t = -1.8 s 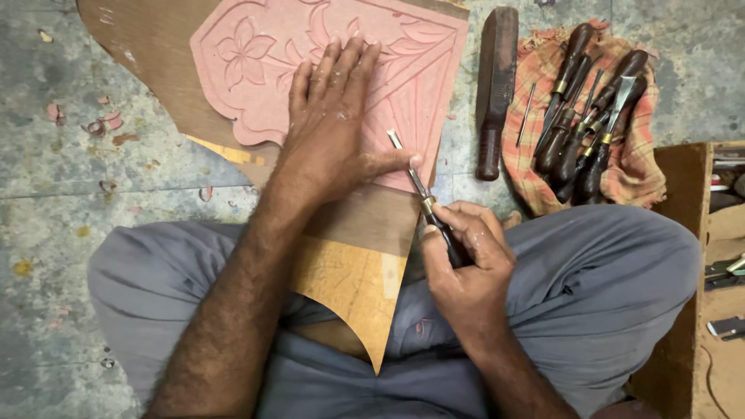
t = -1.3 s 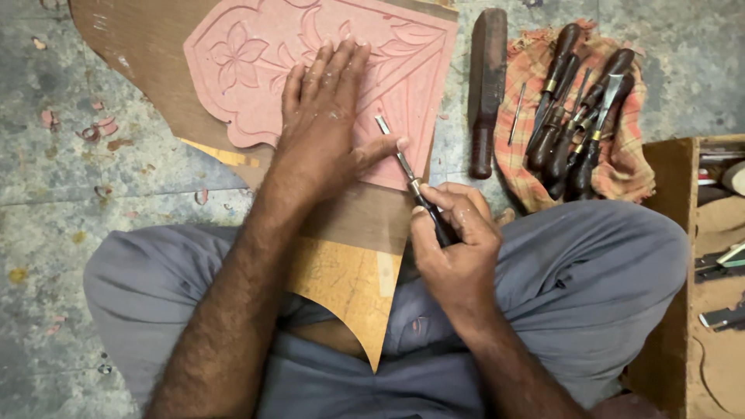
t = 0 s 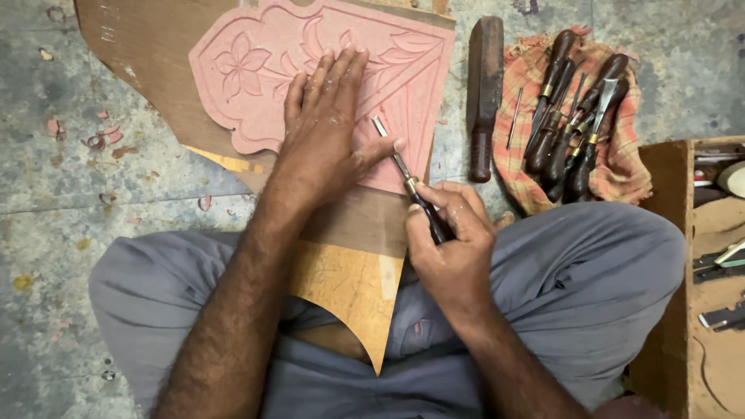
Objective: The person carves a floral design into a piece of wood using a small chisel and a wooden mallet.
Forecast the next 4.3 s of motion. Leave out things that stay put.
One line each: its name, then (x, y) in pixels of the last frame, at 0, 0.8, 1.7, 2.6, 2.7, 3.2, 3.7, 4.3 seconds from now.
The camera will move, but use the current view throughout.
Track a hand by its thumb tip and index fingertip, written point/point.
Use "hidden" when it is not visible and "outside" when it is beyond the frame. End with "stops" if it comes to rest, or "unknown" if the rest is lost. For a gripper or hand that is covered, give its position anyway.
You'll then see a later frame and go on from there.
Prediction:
small chisel with dark handle and brass ferrule: (411, 183) (414, 202) (411, 188) (425, 175) (449, 172) (434, 217) (437, 221) (432, 212)
left hand: (405, 150)/(359, 48) (404, 177)/(352, 50) (403, 164)/(353, 49) (395, 169)/(351, 48) (394, 161)/(347, 47) (410, 186)/(360, 59) (413, 191)/(361, 60) (411, 180)/(368, 59)
right hand: (418, 208)/(421, 188) (425, 232)/(429, 210) (420, 215)/(422, 194) (432, 198)/(437, 179) (454, 206)/(464, 184) (444, 245)/(448, 224) (445, 249)/(449, 228) (442, 239)/(445, 219)

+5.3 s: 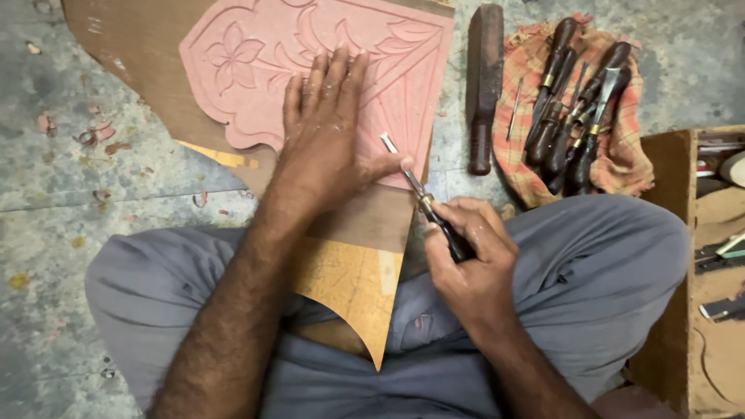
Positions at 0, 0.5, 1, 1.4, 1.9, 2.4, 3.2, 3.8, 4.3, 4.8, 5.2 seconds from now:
small chisel with dark handle and brass ferrule: (424, 199) (418, 188) (444, 217) (434, 227) (437, 225) (430, 207) (457, 196) (435, 231) stops
left hand: (407, 168)/(360, 54) (405, 158)/(362, 48) (361, 97)/(345, 34) (418, 201)/(367, 51) (415, 195)/(365, 53) (410, 172)/(367, 51) (403, 157)/(351, 42) (415, 196)/(368, 60) (417, 196)/(367, 60) (417, 200)/(369, 63) (417, 202)/(367, 64)
right hand: (434, 227)/(438, 205) (427, 215)/(431, 192) (453, 250)/(460, 225) (444, 258)/(449, 236) (448, 258)/(451, 233) (436, 234)/(441, 213) (463, 229)/(471, 208) (445, 262)/(450, 239) stops

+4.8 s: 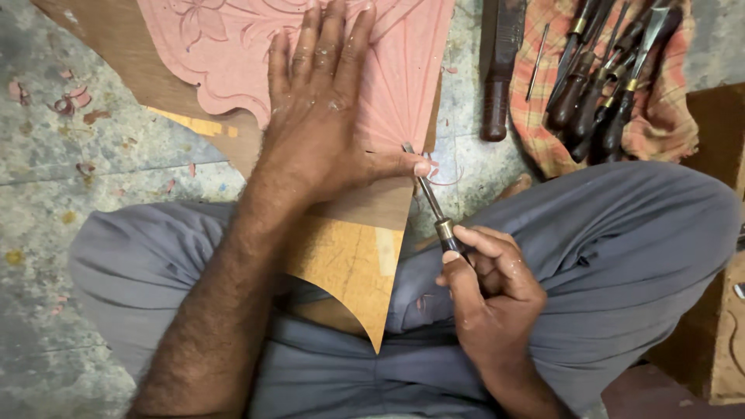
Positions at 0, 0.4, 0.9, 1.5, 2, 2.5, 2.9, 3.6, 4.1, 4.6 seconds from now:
small chisel with dark handle and brass ferrule: (441, 221) (442, 220) (441, 211) (441, 209) (438, 199) (435, 188) (422, 155) (433, 187) (431, 178) (423, 150)
left hand: (423, 180)/(361, 8) (422, 182)/(360, 9) (417, 166)/(364, 8) (416, 166)/(362, 5) (416, 155)/(360, 2) (417, 144)/outside (406, 116)/outside (405, 110)/outside (417, 141)/outside (412, 96)/outside
right hand: (451, 256)/(458, 231) (454, 255)/(459, 229) (450, 244)/(456, 221) (450, 242)/(456, 218) (444, 228)/(450, 205) (441, 216)/(447, 193) (426, 182)/(430, 158) (443, 224)/(450, 200) (439, 211)/(445, 186) (427, 178)/(433, 152)

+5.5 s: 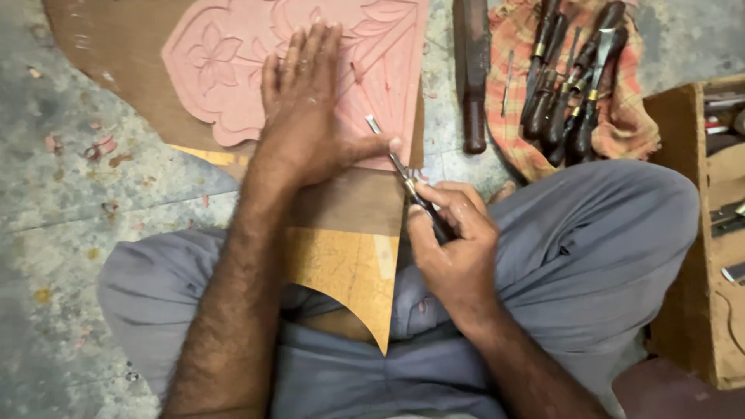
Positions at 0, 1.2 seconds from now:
left hand: (388, 153)/(327, 30) (382, 139)/(319, 25)

